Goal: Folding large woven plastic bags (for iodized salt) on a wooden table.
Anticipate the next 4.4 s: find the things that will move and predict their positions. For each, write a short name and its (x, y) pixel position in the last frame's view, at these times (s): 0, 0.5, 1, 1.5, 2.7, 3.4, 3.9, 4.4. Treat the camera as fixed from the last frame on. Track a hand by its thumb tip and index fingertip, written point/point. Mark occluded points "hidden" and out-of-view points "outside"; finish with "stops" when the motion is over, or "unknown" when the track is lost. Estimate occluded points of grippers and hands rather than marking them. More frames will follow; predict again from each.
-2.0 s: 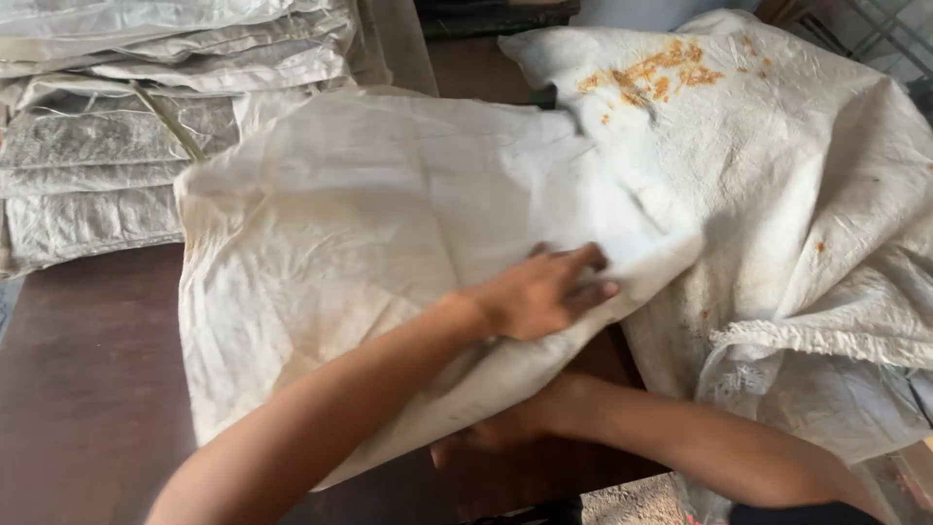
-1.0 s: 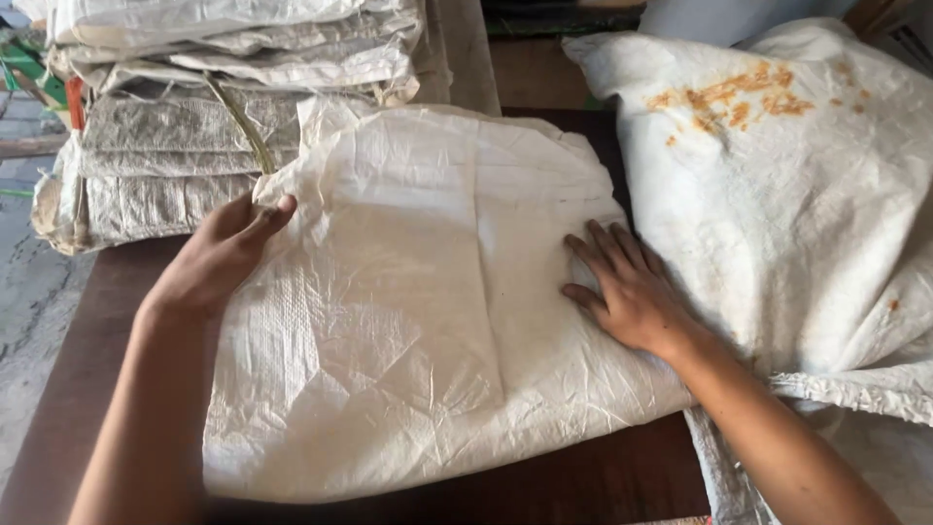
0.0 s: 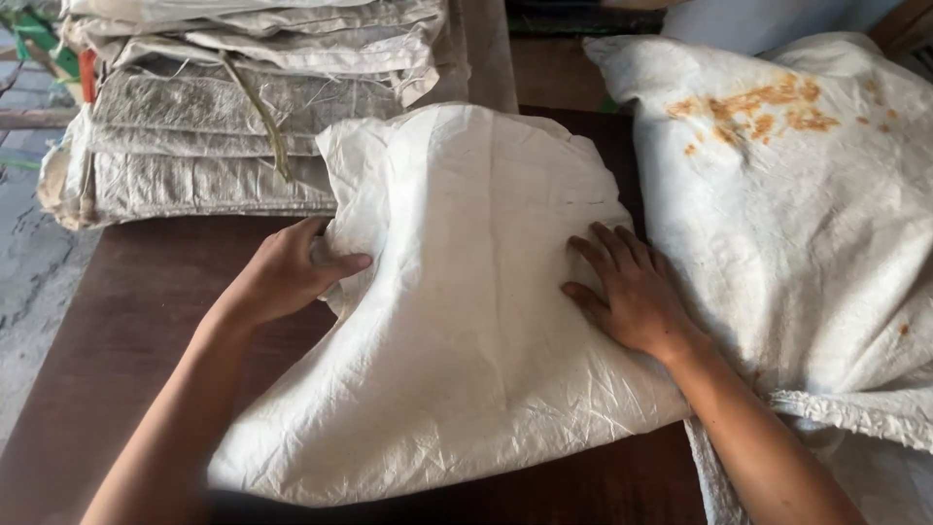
plain white woven bag: (466, 306) (427, 309) (435, 294) (445, 302) (451, 296) (451, 296) (477, 303) (457, 305)
stack of folded woven bags: (248, 102) (248, 102) (248, 102) (248, 102) (248, 54) (224, 82) (205, 110) (205, 110)
left hand: (366, 266)/(323, 227) (261, 232)/(247, 190) (257, 279)/(313, 261) (257, 227)/(295, 209) (228, 75)/(207, 74) (220, 149)/(231, 165) (390, 247)/(407, 237) (344, 259)/(360, 233)
right hand: (568, 292)/(575, 241) (567, 296)/(576, 242) (572, 288)/(592, 236) (576, 285)/(595, 234) (577, 292)/(593, 240) (573, 294)/(591, 242) stops

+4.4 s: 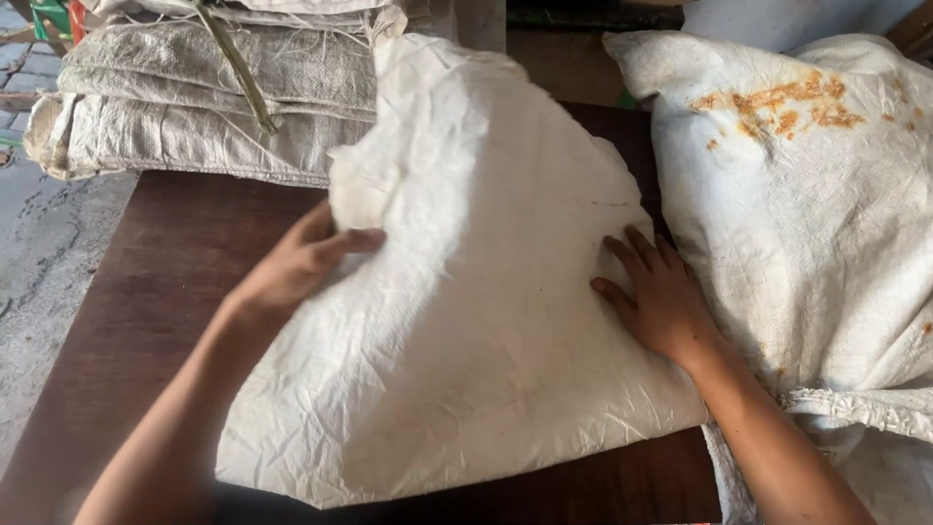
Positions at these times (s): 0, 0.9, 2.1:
plain white woven bag: (474, 292) (452, 306) (435, 300)
left hand: (369, 237)/(382, 213) (345, 227)/(332, 201) (210, 172)/(221, 192)

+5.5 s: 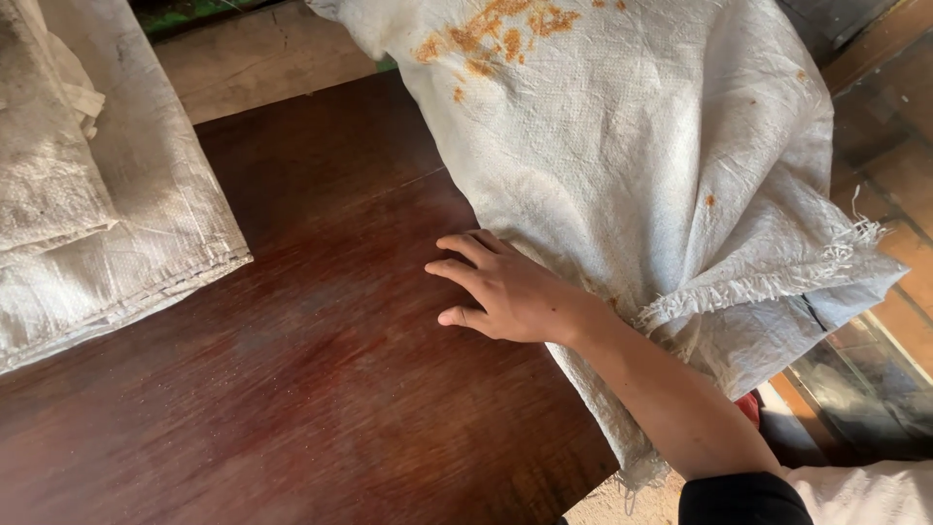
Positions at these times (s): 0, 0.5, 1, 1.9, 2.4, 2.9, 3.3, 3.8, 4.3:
large orange-stained woven sack: (634, 160) (634, 160) (634, 160) (627, 171) (626, 165) (620, 144) (617, 149) (613, 146) (628, 160)
right hand: (442, 324)/(432, 266) (466, 327)/(450, 266) (788, 343)/(784, 323) (698, 255)/(713, 214) (680, 235)/(696, 186) (659, 198)/(661, 170) (678, 186)/(692, 156) (716, 187)/(715, 171) (798, 310)/(805, 284)

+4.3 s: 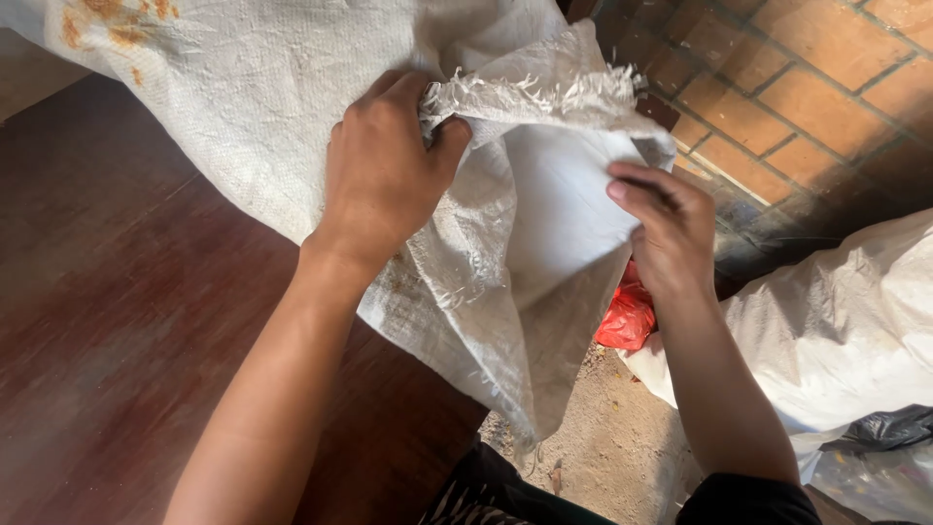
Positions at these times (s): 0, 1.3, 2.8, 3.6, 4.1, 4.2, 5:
large orange-stained woven sack: (357, 109) (359, 114) (374, 89) stops
white woven bag with handwriting: (569, 204) (684, 253) (590, 272) (73, 398) (20, 425) outside (137, 398)
left hand: (460, 125)/(432, 91) (468, 200)/(442, 118) (364, 180)/(339, 128) outside outside outside (70, 522)/(30, 475)
right hand: (615, 199)/(613, 170) (830, 293)/(792, 255) (748, 273)/(748, 218) (161, 325)/(151, 286) (112, 325)/(123, 297) (80, 313)/(101, 287) (245, 170)/(215, 168)

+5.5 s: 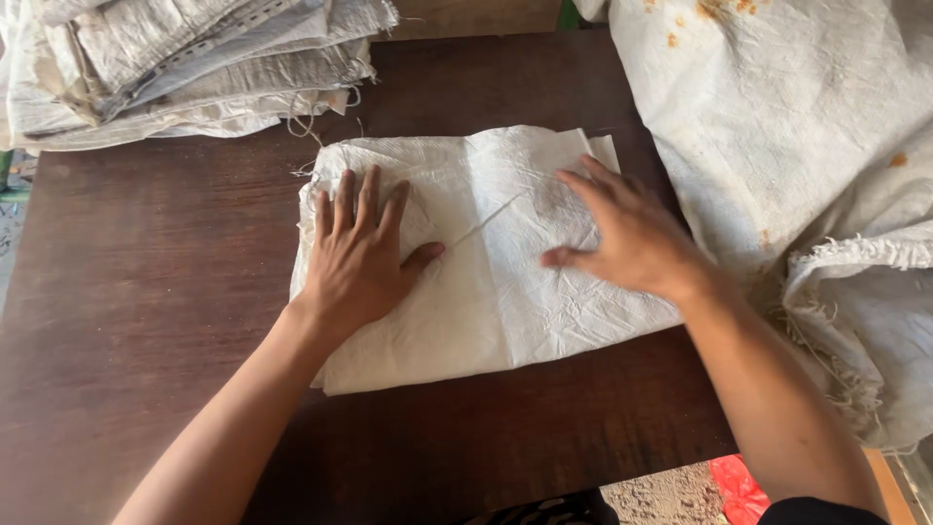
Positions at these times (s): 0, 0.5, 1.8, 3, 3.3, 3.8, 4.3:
white woven bag with handwriting: (481, 255) (495, 222) (406, 273) (541, 322) (532, 305) (427, 238) (421, 216)
left hand: (439, 248)/(396, 179) (398, 195)/(352, 142) (360, 369)/(349, 262) (404, 369)/(389, 345) (393, 303)/(367, 293) (271, 158)/(238, 134) (187, 97)/(154, 83)
right hand: (554, 253)/(571, 172) (568, 207)/(600, 194) (533, 245)/(573, 152) (628, 267)/(618, 205) (637, 235)/(642, 167) (631, 172)/(632, 156) (653, 147)/(657, 118)

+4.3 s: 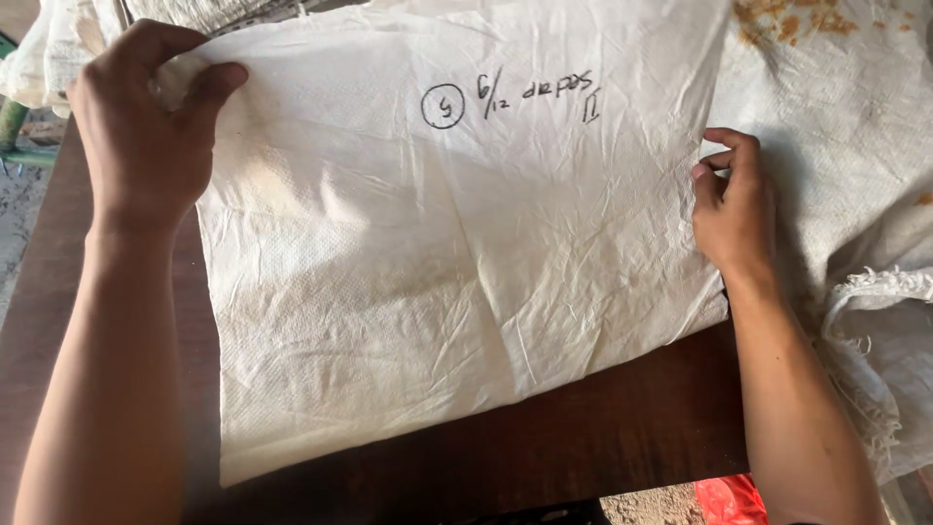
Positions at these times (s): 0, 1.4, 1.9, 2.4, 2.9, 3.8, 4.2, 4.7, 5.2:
white woven bag with handwriting: (459, 219) (476, 261) (493, 265) (523, 276) (538, 251) (593, 203) (619, 196) (595, 201) (562, 207)
left hand: (235, 72)/(203, 54) (529, 366)/(520, 260) (527, 308)/(530, 299) (528, 322)/(502, 345) (535, 314)/(534, 285) (540, 401)/(576, 290) (523, 361)/(536, 263) (502, 333)/(496, 237) (515, 311)/(515, 209)
right hand: (697, 169)/(705, 140) (567, 306)/(544, 266) (559, 339)/(532, 288) (728, 176)/(748, 134) (684, 221)/(658, 204) (741, 156)/(746, 139) (770, 165)/(773, 139) (736, 196)/(754, 153) (704, 187)/(710, 163)

